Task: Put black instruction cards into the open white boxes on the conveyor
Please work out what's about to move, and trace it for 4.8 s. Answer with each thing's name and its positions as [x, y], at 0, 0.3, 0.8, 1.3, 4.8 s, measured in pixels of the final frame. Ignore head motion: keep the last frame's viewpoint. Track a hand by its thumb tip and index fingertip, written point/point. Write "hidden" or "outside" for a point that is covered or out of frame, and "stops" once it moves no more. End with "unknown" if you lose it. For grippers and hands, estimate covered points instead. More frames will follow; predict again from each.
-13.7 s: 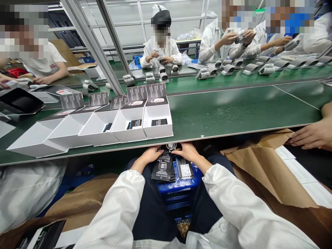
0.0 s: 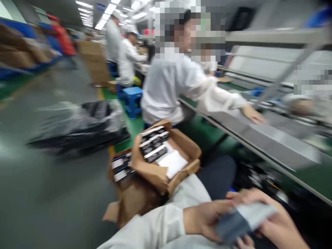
stack of black cards with white labels: [244, 220] [277, 201] [289, 212] [290, 194] [282, 189]
open white box: hidden outside outside outside [279, 131]
open white box: hidden hidden outside outside [309, 147]
left hand: [240, 212]/[254, 229] [250, 178]/[246, 177] [279, 217]/[262, 205] [268, 205]/[250, 187] [292, 156]/[301, 152]
right hand: [253, 219]/[242, 200] [273, 188]/[270, 183] [283, 225]/[293, 222] [285, 197]/[285, 198] outside

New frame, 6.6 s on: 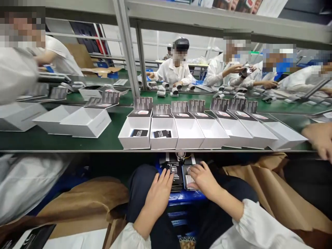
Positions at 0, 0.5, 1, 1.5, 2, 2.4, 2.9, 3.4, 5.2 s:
open white box: [285, 136] [285, 136] [285, 136] [285, 136] [285, 136] [285, 136] [285, 136] [285, 136] [280, 128]
open white box: hidden hidden hidden hidden [312, 131] [312, 131] [312, 131] [312, 131] [306, 127]
black instruction card: hidden [190, 174] [186, 132] stops
black instruction card: hidden hidden hidden [190, 175] [196, 160] [120, 128] stops
black instruction card: hidden hidden hidden hidden hidden hidden [190, 174] [200, 172] [144, 126]
left hand: [165, 186]/[174, 175] [174, 191]/[181, 187] [174, 182]/[178, 170] [169, 192]/[181, 186] [195, 181]/[200, 172] [165, 185]/[175, 174] [171, 191]/[184, 187] [204, 179]/[206, 167] unknown
right hand: [186, 180]/[188, 176] [196, 179]/[195, 183] [195, 143]/[191, 139] [194, 184]/[194, 188] [225, 164]/[213, 160] [210, 150]/[207, 149] [193, 184]/[196, 186] [229, 175]/[221, 173] [280, 119]/[281, 114]

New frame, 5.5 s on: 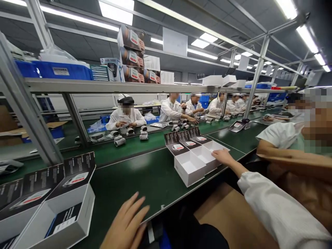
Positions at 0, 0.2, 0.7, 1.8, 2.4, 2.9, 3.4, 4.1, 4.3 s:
open white box: [189, 168] [162, 186] [96, 227] [92, 234] stops
open white box: [204, 160] [182, 174] [134, 209] stops
open white box: [218, 152] [198, 162] [164, 189] stops
black instruction card: hidden hidden hidden outside [86, 230] [87, 241] [87, 241] [87, 241] hidden
black instruction card: hidden hidden hidden hidden hidden outside outside [131, 207] [130, 210]
black leaflet with white print: hidden hidden hidden hidden hidden hidden hidden [100, 223] [99, 216]
left hand: [151, 216]/[159, 201] [165, 206]/[168, 185] outside/[95, 220] outside unknown
right hand: [214, 153]/[214, 160] [189, 165]/[190, 165] [143, 217]/[149, 198] outside [98, 234]/[93, 223] outside outside [137, 206]/[133, 199] [137, 208]/[137, 209]

